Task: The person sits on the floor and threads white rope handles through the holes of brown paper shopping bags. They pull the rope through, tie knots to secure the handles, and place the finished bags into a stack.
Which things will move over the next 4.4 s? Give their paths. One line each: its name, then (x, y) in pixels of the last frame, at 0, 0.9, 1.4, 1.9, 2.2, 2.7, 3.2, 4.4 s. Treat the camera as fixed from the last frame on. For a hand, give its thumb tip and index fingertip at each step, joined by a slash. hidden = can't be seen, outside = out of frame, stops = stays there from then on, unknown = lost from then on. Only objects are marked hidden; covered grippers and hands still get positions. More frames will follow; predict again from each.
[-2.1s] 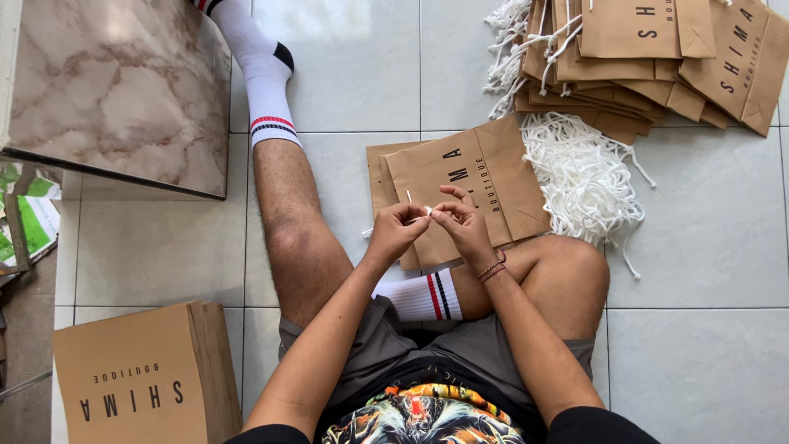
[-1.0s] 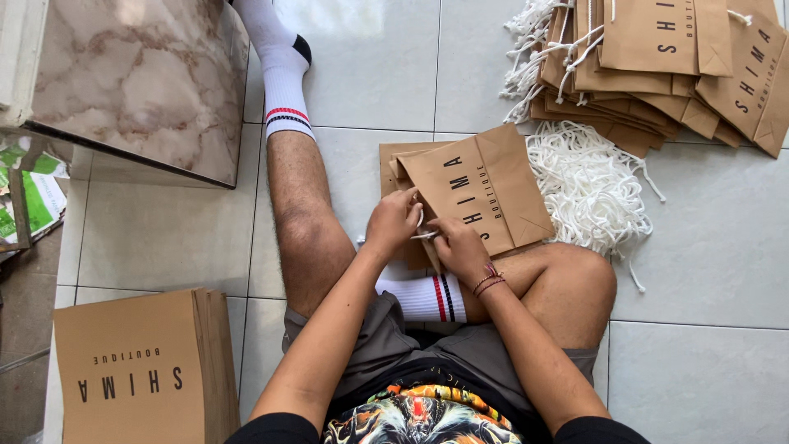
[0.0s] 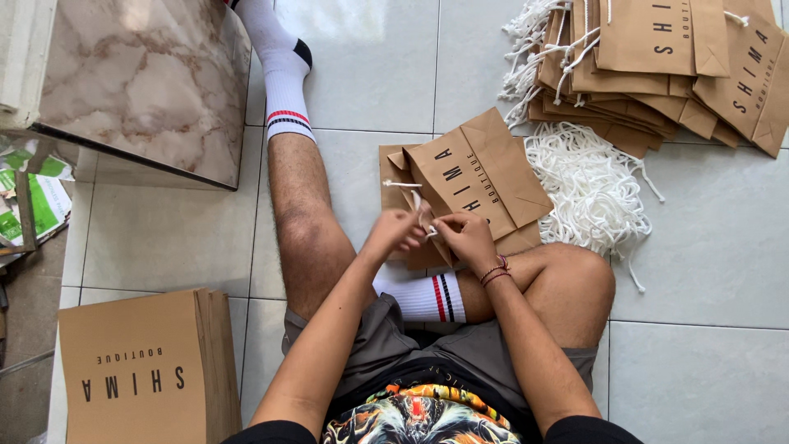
brown SHIMA paper bag: (476, 185) (462, 177) (644, 60) (698, 34) stops
brown SHIMA paper bag: hidden (482, 236) (482, 236) (475, 211) (472, 212) (469, 213) (474, 206) (470, 203)
white rope handle: (419, 210) (401, 183) (529, 68) (652, 21) stops
white rope handle: hidden hidden hidden hidden hidden (557, 195) (500, 227) (495, 226)
left hand: (424, 203)/(420, 226) (397, 198)/(386, 180) (397, 189)/(396, 189) (408, 227)/(404, 217) (417, 234)/(408, 212) (406, 234)/(404, 208) (420, 219)/(409, 205) (434, 222)/(425, 210)
right hand: (436, 225)/(435, 222) (446, 218)/(448, 234) (628, 139)/(642, 133) (537, 205)/(533, 202) (558, 180)/(563, 180) (544, 184)/(550, 183) (447, 214)/(441, 206) (441, 216)/(440, 217)

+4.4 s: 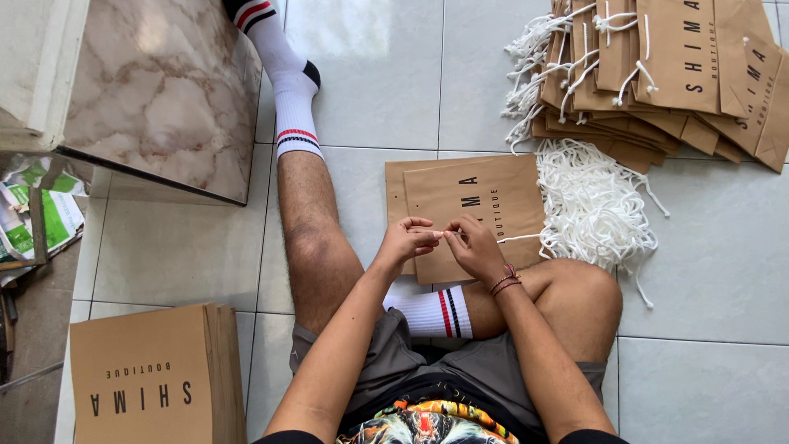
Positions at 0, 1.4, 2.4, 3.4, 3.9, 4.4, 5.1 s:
white rope handle: (499, 241) (498, 241) (491, 238) (444, 216) (438, 217) (444, 220) (429, 227)
left hand: (439, 237)/(430, 224) (437, 218)/(442, 208) (434, 218)/(434, 215) (439, 218)/(439, 217) (437, 221)/(438, 220) (445, 225)/(446, 220) (426, 217)/(424, 214)
right hand: (446, 231)/(444, 232) (436, 229)/(443, 213) (444, 225)/(436, 205) (445, 225)/(439, 213) (442, 218)/(441, 219) (451, 219)/(448, 218) (430, 232)/(429, 225)

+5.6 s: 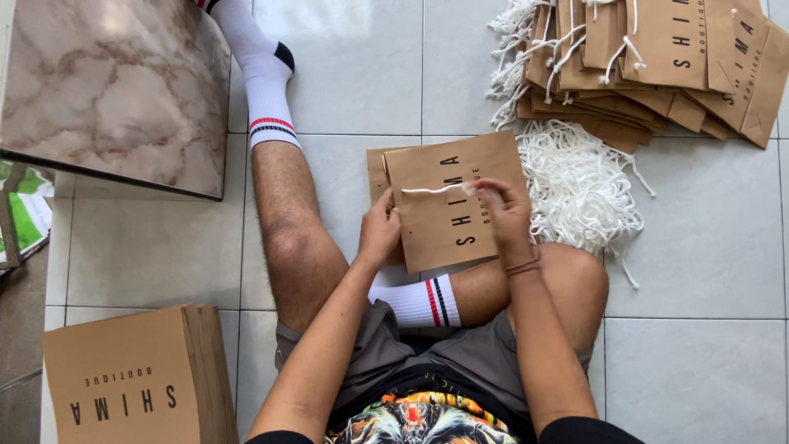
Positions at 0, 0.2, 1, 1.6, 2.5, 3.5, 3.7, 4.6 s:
white rope handle: (439, 190) (426, 203) (425, 218) (421, 214) (422, 213) (420, 208) stops
left hand: (398, 208)/(394, 187) (407, 195)/(412, 190) (423, 219)/(424, 228) (427, 235)/(428, 226) (428, 231)/(425, 223) (405, 237)/(403, 233) (407, 233)/(404, 231) (415, 235)/(405, 230)
right hand: (478, 189)/(480, 178) (423, 224)/(425, 213) (426, 246)/(436, 240) (419, 248)/(420, 225) (429, 233)/(418, 226) (414, 236)/(415, 233) (415, 234)/(416, 232) (423, 240)/(410, 220)

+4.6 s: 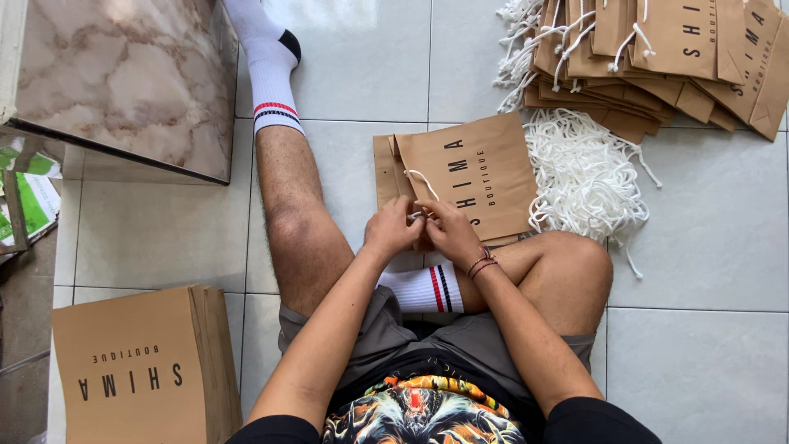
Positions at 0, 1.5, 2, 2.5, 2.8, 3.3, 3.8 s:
white rope handle: (427, 186) (423, 197) (428, 197) (415, 194) (414, 197) (374, 176) hidden
white rope handle: hidden hidden hidden hidden hidden (595, 181) (475, 178)
left hand: (421, 218)/(411, 213) (421, 204)/(425, 204) (432, 208)/(432, 202) (426, 215)/(411, 176) (421, 210)/(410, 200) (368, 175)/(382, 186) (404, 201)/(393, 195)
right hand: (429, 222)/(416, 202) (429, 202)/(428, 202) (435, 200)/(434, 200) (446, 195)/(453, 188) (526, 211)/(531, 203) (591, 184)/(615, 168) (485, 192)/(478, 175)

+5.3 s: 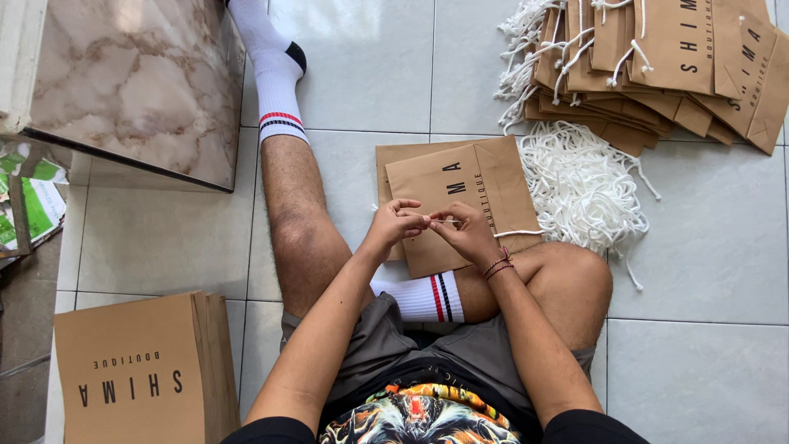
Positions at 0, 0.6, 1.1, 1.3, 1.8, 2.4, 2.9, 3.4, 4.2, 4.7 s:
white rope handle: (498, 234) (500, 241) (496, 236) (493, 238) (490, 237) (490, 234) (490, 236) (439, 223) stops
left hand: (427, 222)/(418, 205) (415, 208)/(410, 199) (434, 214)/(432, 198) (423, 203)/(425, 201) (423, 206)/(425, 204) (424, 206)/(418, 213) (427, 209)/(429, 205) (426, 216)/(433, 214) (434, 209)/(433, 203) (431, 214)/(430, 219)
right hand: (428, 225)/(430, 218) (437, 208)/(437, 208) (436, 200)/(436, 200) (423, 218)/(428, 202) (430, 215)/(424, 201) (432, 215)/(425, 199) (434, 215)/(426, 196) (441, 205)/(436, 189) (430, 213)/(428, 197) (436, 218)/(437, 220)

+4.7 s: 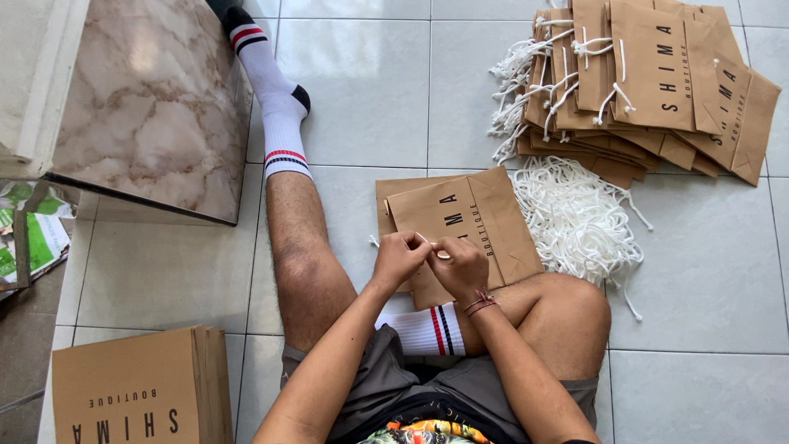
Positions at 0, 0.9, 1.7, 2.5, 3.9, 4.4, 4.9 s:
white rope handle: (436, 250) (436, 243) (485, 220) (435, 231) (445, 232) (445, 232) (417, 242)
left hand: (428, 246)/(427, 251) (432, 241)/(431, 239) (402, 244)/(399, 226) (430, 247)/(431, 239) (414, 259)/(415, 254) (418, 258)/(412, 263) (419, 248)/(425, 242)
right hand: (434, 250)/(434, 253) (438, 236)/(436, 239) (560, 215)/(562, 207) (430, 253)/(432, 240) (421, 269)/(419, 265) (426, 267)/(417, 254) (425, 264)/(420, 229)

